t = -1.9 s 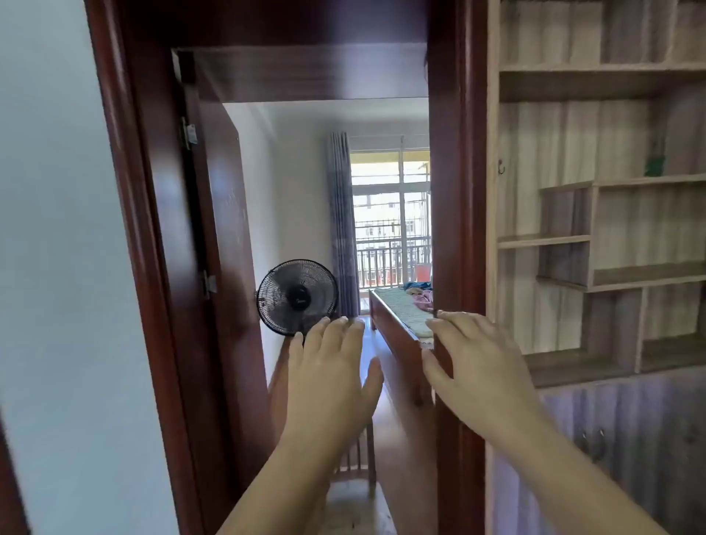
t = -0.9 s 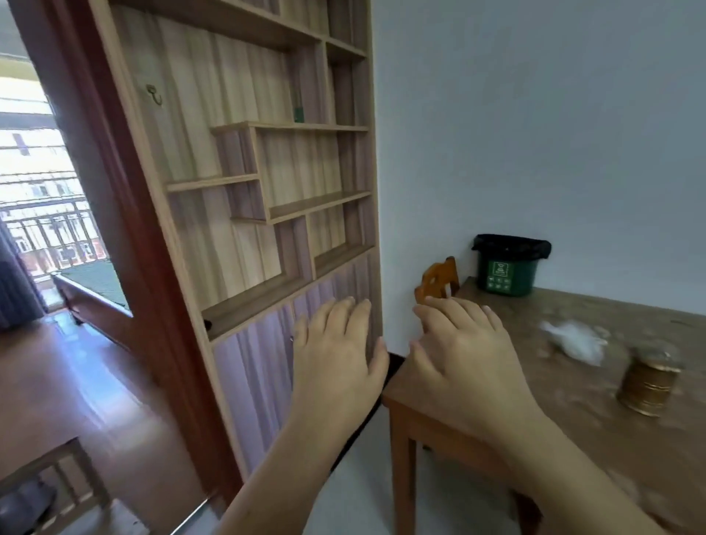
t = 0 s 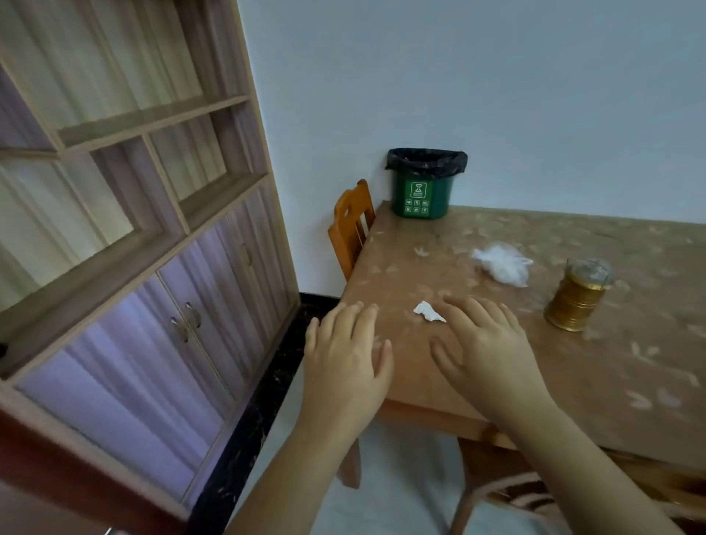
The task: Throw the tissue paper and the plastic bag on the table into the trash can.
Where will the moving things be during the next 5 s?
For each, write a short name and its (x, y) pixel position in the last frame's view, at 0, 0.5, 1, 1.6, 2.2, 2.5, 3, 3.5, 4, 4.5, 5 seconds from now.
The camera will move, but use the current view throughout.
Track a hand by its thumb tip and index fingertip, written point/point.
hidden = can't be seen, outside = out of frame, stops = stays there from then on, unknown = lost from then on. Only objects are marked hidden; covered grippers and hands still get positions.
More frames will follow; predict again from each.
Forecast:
crumpled white tissue: (429, 312) (429, 312) (429, 312) (444, 317) (453, 269) (460, 257) (459, 258) (453, 255) (413, 247) (309, 267) (213, 274)
white plastic bag: (503, 264) (503, 264) (503, 264) (503, 264) (503, 264) (503, 264) (501, 264) (492, 263) (441, 272) (349, 284) (255, 281)
left hand: (386, 340)/(375, 310) (402, 300)/(400, 285) (441, 304)/(440, 292) (438, 322)/(443, 314) (448, 268)/(453, 262) (456, 257)/(461, 249) (456, 258)/(460, 250) (451, 255)/(455, 247) (411, 249)/(412, 239) (305, 271)/(305, 258) (207, 279)/(204, 269)
right hand: (438, 336)/(439, 310) (445, 302)/(448, 280) (461, 282)/(467, 264) (474, 296)/(478, 281) (494, 270)/(502, 256) (488, 258)/(496, 253) (484, 260)/(488, 261) (486, 258)/(486, 264) (444, 252)/(446, 258) (348, 254)/(349, 260) (250, 247)/(249, 249)

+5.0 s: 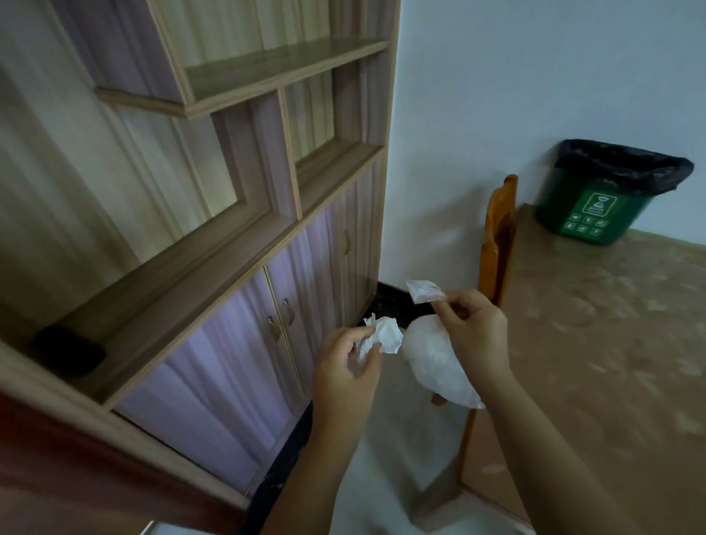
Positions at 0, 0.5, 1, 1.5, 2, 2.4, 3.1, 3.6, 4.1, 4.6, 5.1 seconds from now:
crumpled white tissue: (382, 335) (391, 226) (435, 180) (469, 142) (535, 120) (575, 108) (605, 119) (612, 137) (620, 151) hidden hidden
white plastic bag: (437, 353) (427, 246) (467, 204) (495, 161) (558, 136) (606, 124) (626, 162) hidden hidden hidden hidden
left hand: (378, 347)/(376, 331) (385, 234)/(387, 223) (432, 189)/(435, 171) (464, 148)/(468, 136) (530, 125)/(536, 116) (569, 112)/(575, 103) (602, 117)/(608, 118) (608, 137)/(614, 136) (612, 153)/(622, 148) (611, 147)/(620, 151) (598, 184)/(613, 193)
right hand: (436, 298)/(434, 301) (433, 210)/(432, 212) (478, 172)/(475, 173) (510, 132)/(506, 129) (577, 106)/(571, 101) (632, 89)/(627, 86) (650, 135)/(649, 132) (633, 162)/(646, 157) (617, 173)/(638, 172) (613, 171)/(629, 172) (595, 197)/(612, 209)

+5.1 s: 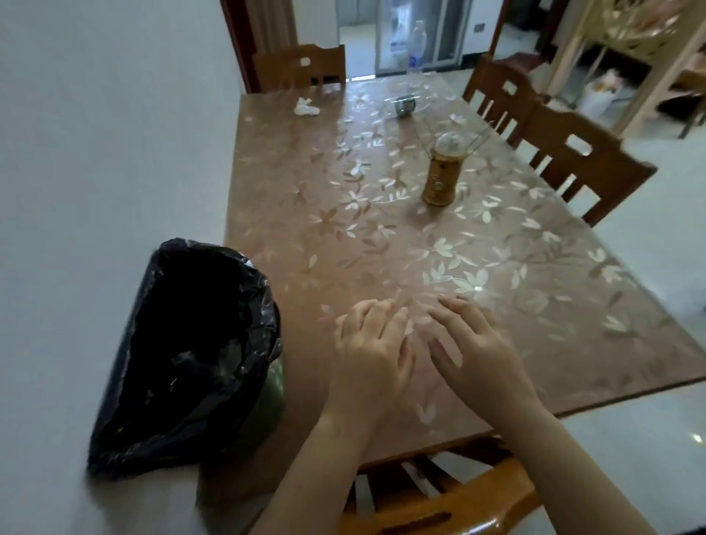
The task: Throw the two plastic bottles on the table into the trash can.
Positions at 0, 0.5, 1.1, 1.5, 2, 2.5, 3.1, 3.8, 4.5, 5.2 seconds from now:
left hand: (406, 335)/(403, 312) (658, 356)/(643, 325) outside outside outside outside outside (627, 22)/(611, 26) (540, 22)/(527, 27) (455, 43)/(446, 43)
right hand: (431, 335)/(431, 310) (696, 359)/(689, 333) outside outside outside outside outside (629, 25)/(618, 27) (542, 20)/(531, 23) (463, 23)/(452, 25)

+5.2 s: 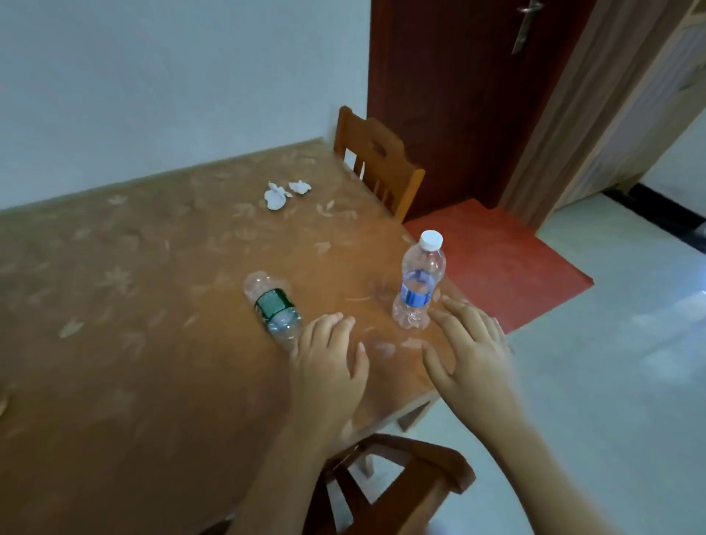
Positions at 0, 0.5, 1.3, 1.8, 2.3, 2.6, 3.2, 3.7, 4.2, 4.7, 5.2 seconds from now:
green-label plastic bottle: (275, 309) (275, 309) (280, 311) (289, 312) (299, 312) (280, 320) (136, 434) outside hidden hidden hidden
blue-label plastic bottle: (418, 282) (418, 282) (399, 276) (385, 283) (371, 290) (353, 309) (261, 394) outside hidden hidden hidden
left hand: (356, 346)/(351, 321) (330, 325)/(317, 306) (319, 338)/(287, 334) unknown
right hand: (429, 341)/(430, 315) (443, 263)/(445, 239) (389, 252)/(392, 231) unknown

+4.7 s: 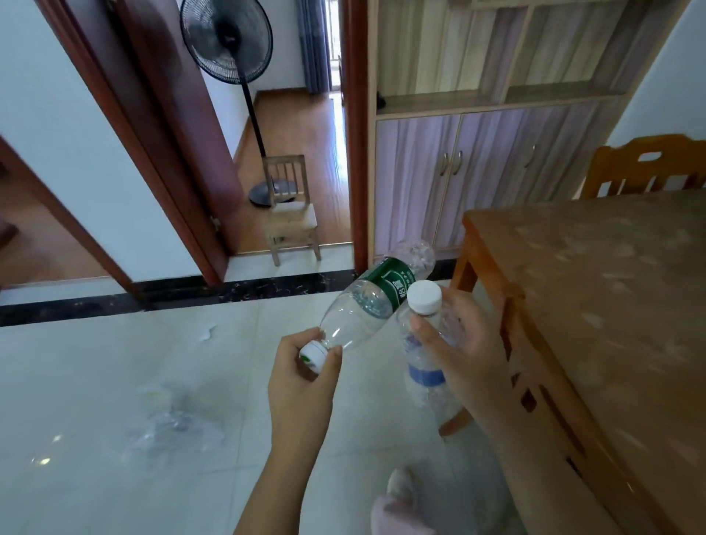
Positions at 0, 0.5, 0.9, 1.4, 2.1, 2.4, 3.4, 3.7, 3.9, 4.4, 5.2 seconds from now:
green-label plastic bottle: (374, 298) (395, 189) (371, 147) (396, 102) (499, 78) (537, 72) (696, 68) outside outside outside outside
blue-label plastic bottle: (426, 345) (432, 198) (395, 147) (406, 99) (502, 78) (532, 69) (688, 60) outside outside outside outside
left hand: (337, 343)/(325, 332) (370, 211)/(363, 203) (348, 161)/(344, 153) (374, 109)/(371, 103) (474, 81)/(473, 75) (510, 73)/(511, 63) (662, 62)/(662, 54) (698, 64)/(700, 52) outside outside outside
right hand: (404, 317)/(422, 296) (423, 185)/(429, 171) (388, 140)/(394, 129) (399, 99)/(408, 84) (500, 75)/(512, 65) (534, 63)/(547, 61) (695, 54)/outside outside outside outside outside

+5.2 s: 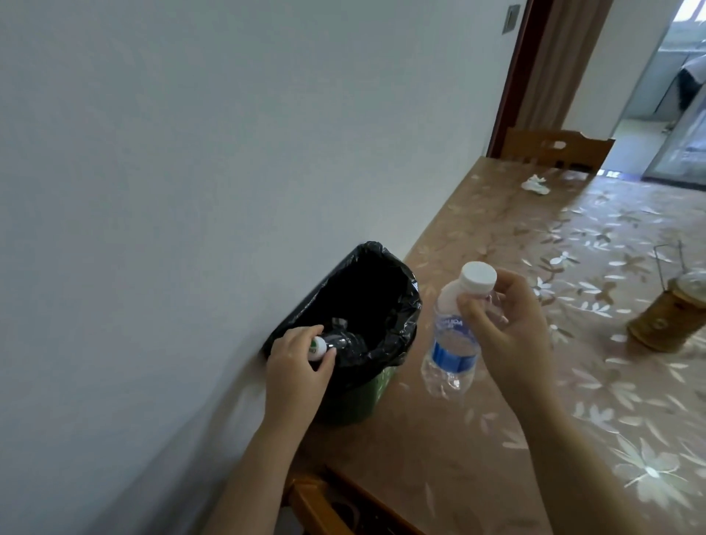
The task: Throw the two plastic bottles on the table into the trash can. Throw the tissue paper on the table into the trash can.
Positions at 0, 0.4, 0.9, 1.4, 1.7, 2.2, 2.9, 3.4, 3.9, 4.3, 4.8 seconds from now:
green-label plastic bottle: (340, 346) (333, 346) (329, 349) (326, 343) (323, 345) (323, 345) (323, 345) hidden hidden hidden hidden
blue-label plastic bottle: (458, 333) (443, 274) (361, 279) (358, 301) (366, 319) (380, 323) (380, 323) (380, 323) hidden hidden hidden
left hand: (332, 350)/(323, 327) (321, 341)/(314, 318) (298, 358)/(290, 335) (296, 365)/(291, 341) (308, 370)/(302, 346) (320, 382)/(314, 355) outside/(445, 507) outside unknown
right hand: (455, 293)/(475, 275) (444, 237)/(469, 211) (349, 256)/(363, 231) (346, 308)/(347, 279) (356, 326)/(361, 305) (367, 362)/(373, 332) outside/(504, 530) outside unknown

